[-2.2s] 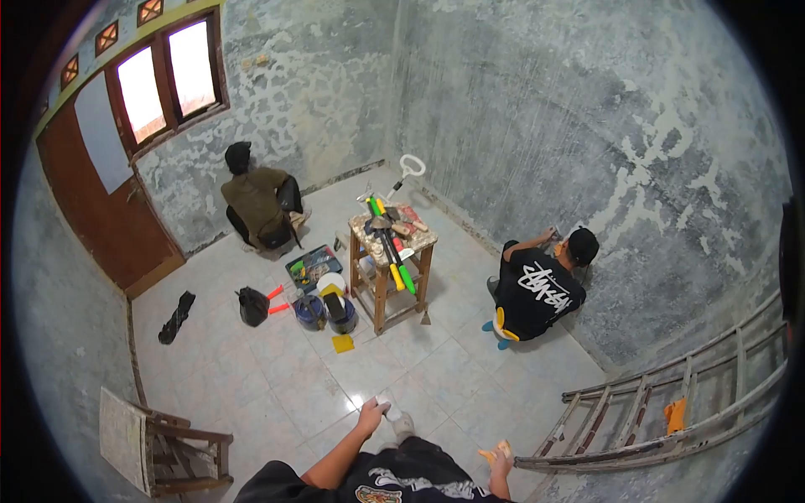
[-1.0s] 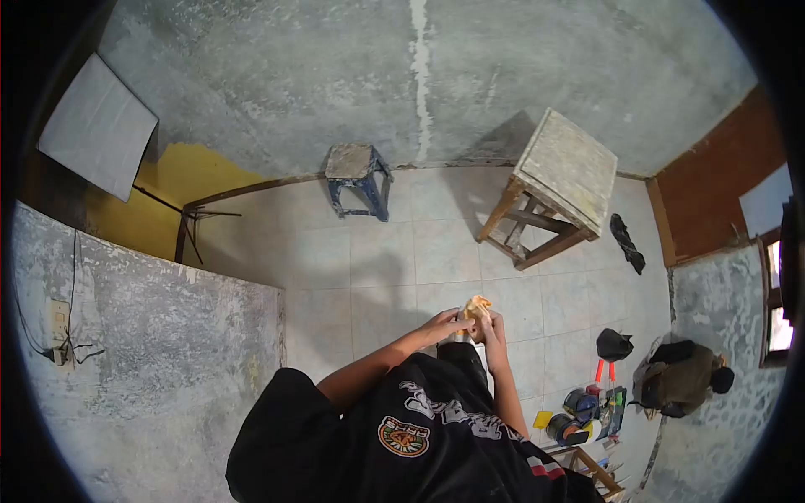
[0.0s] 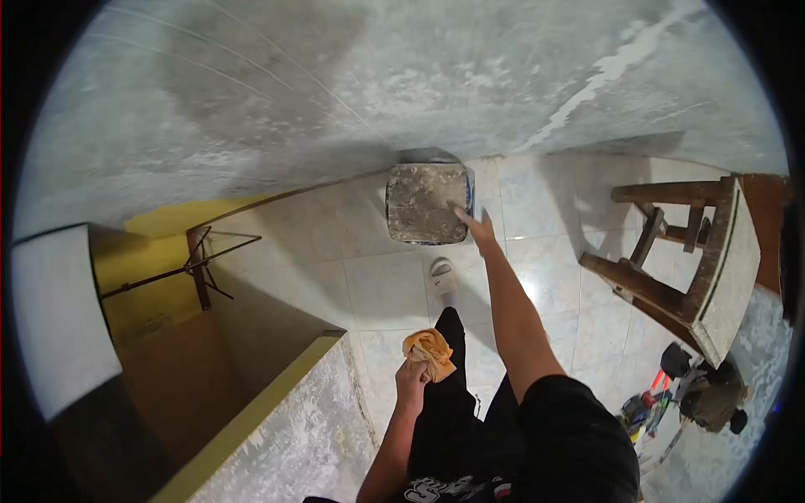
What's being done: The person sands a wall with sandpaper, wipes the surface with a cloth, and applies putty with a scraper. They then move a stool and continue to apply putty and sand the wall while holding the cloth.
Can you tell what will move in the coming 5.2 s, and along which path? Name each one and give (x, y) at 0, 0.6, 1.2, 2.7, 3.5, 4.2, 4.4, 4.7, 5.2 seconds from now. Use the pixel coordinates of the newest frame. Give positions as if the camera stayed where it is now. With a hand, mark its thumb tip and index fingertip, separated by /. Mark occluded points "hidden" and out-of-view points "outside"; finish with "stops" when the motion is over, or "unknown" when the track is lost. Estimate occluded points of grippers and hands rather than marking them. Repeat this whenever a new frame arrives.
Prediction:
orange cloth: (429, 352) (435, 366) outside outside outside outside outside stops
blue plastic stool with stained seat: (429, 202) (511, 300) (528, 501) outside outside outside outside (649, 497) (648, 488)
left hand: (423, 362)/(425, 356) (424, 380)/(428, 369) outside/(561, 498) outside outside outside outside outside outside
right hand: (459, 213)/(471, 209) (524, 338)/(534, 340) outside outside outside outside outside outside/(648, 502) (648, 496)/(646, 493)

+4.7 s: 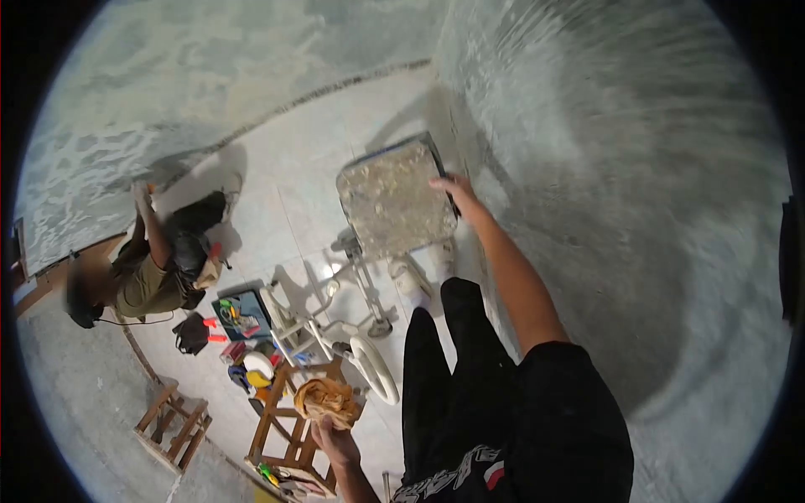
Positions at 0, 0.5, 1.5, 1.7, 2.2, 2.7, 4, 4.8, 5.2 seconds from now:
orange cloth: (327, 401) (407, 317) (204, 96) (252, 67) (261, 35) hidden hidden hidden hidden
blue plastic stool with stained seat: (396, 199) (408, 164) (413, 151) (412, 158) (412, 154) outside hidden hidden hidden
left hand: (324, 418)/(322, 397) (404, 336)/(399, 315) (190, 97)/(207, 97) (239, 58)/(257, 69) (236, 27)/(269, 31) unknown
right hand: (432, 182)/(430, 181) (434, 156)/(439, 154) (413, 175)/(429, 203) (409, 179)/(424, 202) (425, 193)/(445, 226) (699, 366)/(701, 357) unknown

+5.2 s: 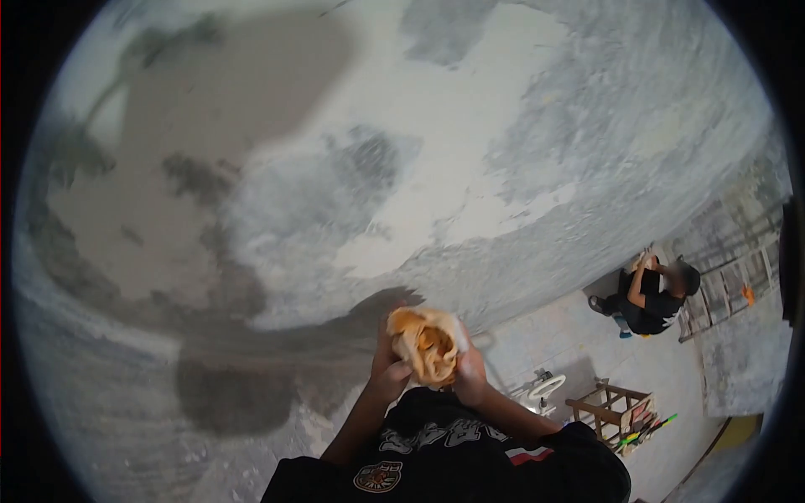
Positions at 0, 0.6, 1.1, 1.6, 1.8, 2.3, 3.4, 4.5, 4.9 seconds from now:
orange cloth: (426, 345) (368, 357) (347, 360) (321, 353) (315, 354) (321, 350) (328, 357) (255, 377) (318, 374)
folded gray sandpaper: (396, 355) (388, 344) (373, 278) (359, 274) (394, 283) (363, 275) (387, 343) (338, 357) (301, 357)
left hand: (410, 366)/(399, 305) (396, 376)/(359, 341) (361, 374)/(328, 353) (340, 368)/(310, 350) (333, 368)/(302, 349) (335, 367)/(305, 337) (337, 379)/(305, 344) (256, 374)/(244, 358) (328, 382)/(319, 361)
right hand: (460, 358)/(430, 329) (400, 373)/(379, 345) (390, 294)/(352, 280) (375, 286)/(342, 269) (396, 289)/(371, 271) (370, 296)/(347, 271) (393, 365)/(374, 326) (340, 377)/(323, 349) (315, 380)/(298, 347)

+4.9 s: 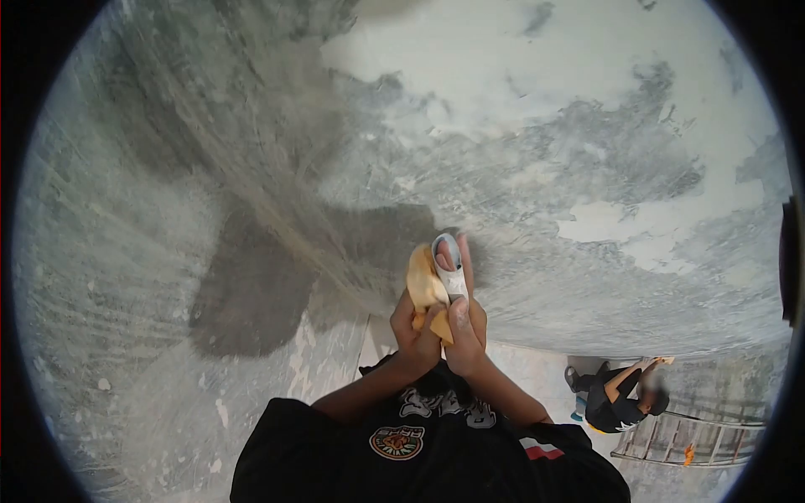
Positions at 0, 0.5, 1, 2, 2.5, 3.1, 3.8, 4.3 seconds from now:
orange cloth: (426, 292) (437, 310) (467, 332) (547, 320) (566, 324) (628, 312) (622, 319) (619, 317)
folded gray sandpaper: (449, 267) (495, 291) (506, 301) (514, 296) (518, 282) (526, 204) (529, 224) (524, 229)
left hand: (437, 305)/(434, 280) (444, 327)/(436, 288) (465, 364)/(490, 289) (525, 335)/(521, 302) (528, 298)/(529, 282) (566, 279)/(549, 222) (572, 293)/(549, 232) (565, 294)/(545, 241)
right hand: (465, 297)/(438, 254) (522, 299)/(480, 281) (522, 301)/(509, 294) (552, 323)/(541, 295) (564, 328)/(567, 301) (626, 328)/(643, 299) (617, 335)/(638, 306) (619, 335)/(634, 306)

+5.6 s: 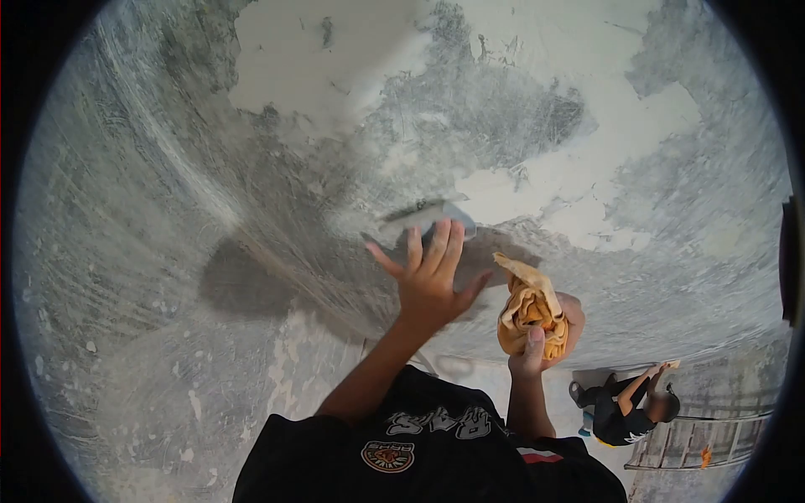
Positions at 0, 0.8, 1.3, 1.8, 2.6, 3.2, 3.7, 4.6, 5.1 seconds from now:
orange cloth: (532, 314) (548, 267) (552, 271) (556, 265) (554, 263) (545, 263) stops
folded gray sandpaper: (430, 225) (436, 188) (427, 213) (430, 197) (424, 184) (421, 214) (428, 236) (428, 183) (429, 222)
left hand: (485, 266)/(457, 219) (483, 256)/(459, 208) (480, 259)/(451, 209) (484, 256)/(444, 196) (483, 252)/(442, 197) (493, 277)/(439, 215) (493, 305)/(448, 236) (506, 268)/(444, 192) (498, 282)/(448, 218)
right hand: (535, 326)/(556, 296) (534, 276)/(574, 257) (546, 277)/(582, 258) (551, 272)/(583, 252) (554, 275)/(582, 256) (540, 272)/(569, 253) (536, 269)/(566, 255) stops

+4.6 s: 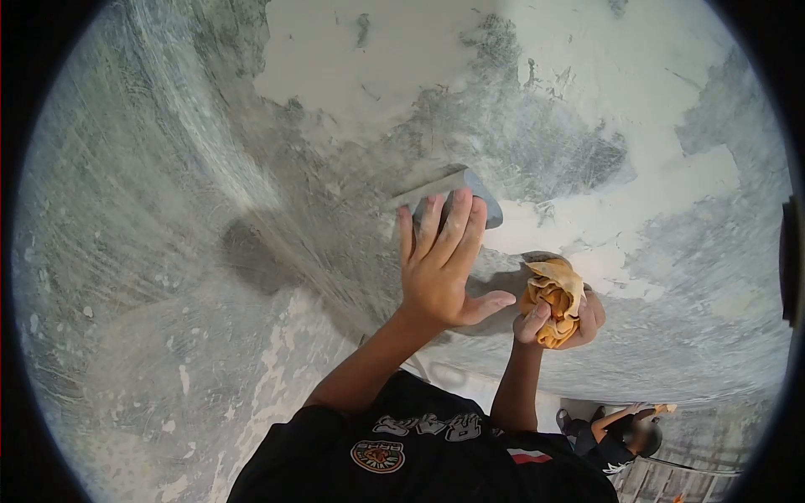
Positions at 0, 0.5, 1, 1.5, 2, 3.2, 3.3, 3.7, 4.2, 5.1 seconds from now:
orange cloth: (553, 299) (553, 301) (554, 302) (572, 311) (569, 307) (560, 313) (562, 313) (558, 309) (562, 313) (561, 316)
folded gray sandpaper: (450, 201) (445, 240) (447, 215) (446, 248) (456, 216) (450, 254) (456, 239) (460, 230) (458, 247) (459, 245)
left hand: (516, 300)/(465, 213) (505, 311)/(465, 239) (503, 303)/(471, 230) (496, 305)/(467, 247) (506, 298)/(477, 233) (499, 313)/(477, 260) (506, 307)/(484, 246) (510, 304)/(484, 242) (510, 309)/(480, 251) (511, 315)/(482, 252)
right hand: (541, 305)/(577, 302) (542, 303)/(582, 300) (551, 306)/(587, 300) (568, 316)/(603, 315) (564, 312)/(599, 308) (557, 321)/(582, 309) (558, 321)/(581, 308) (546, 324)/(576, 308) (549, 323)/(569, 295) (558, 328)/(595, 317)

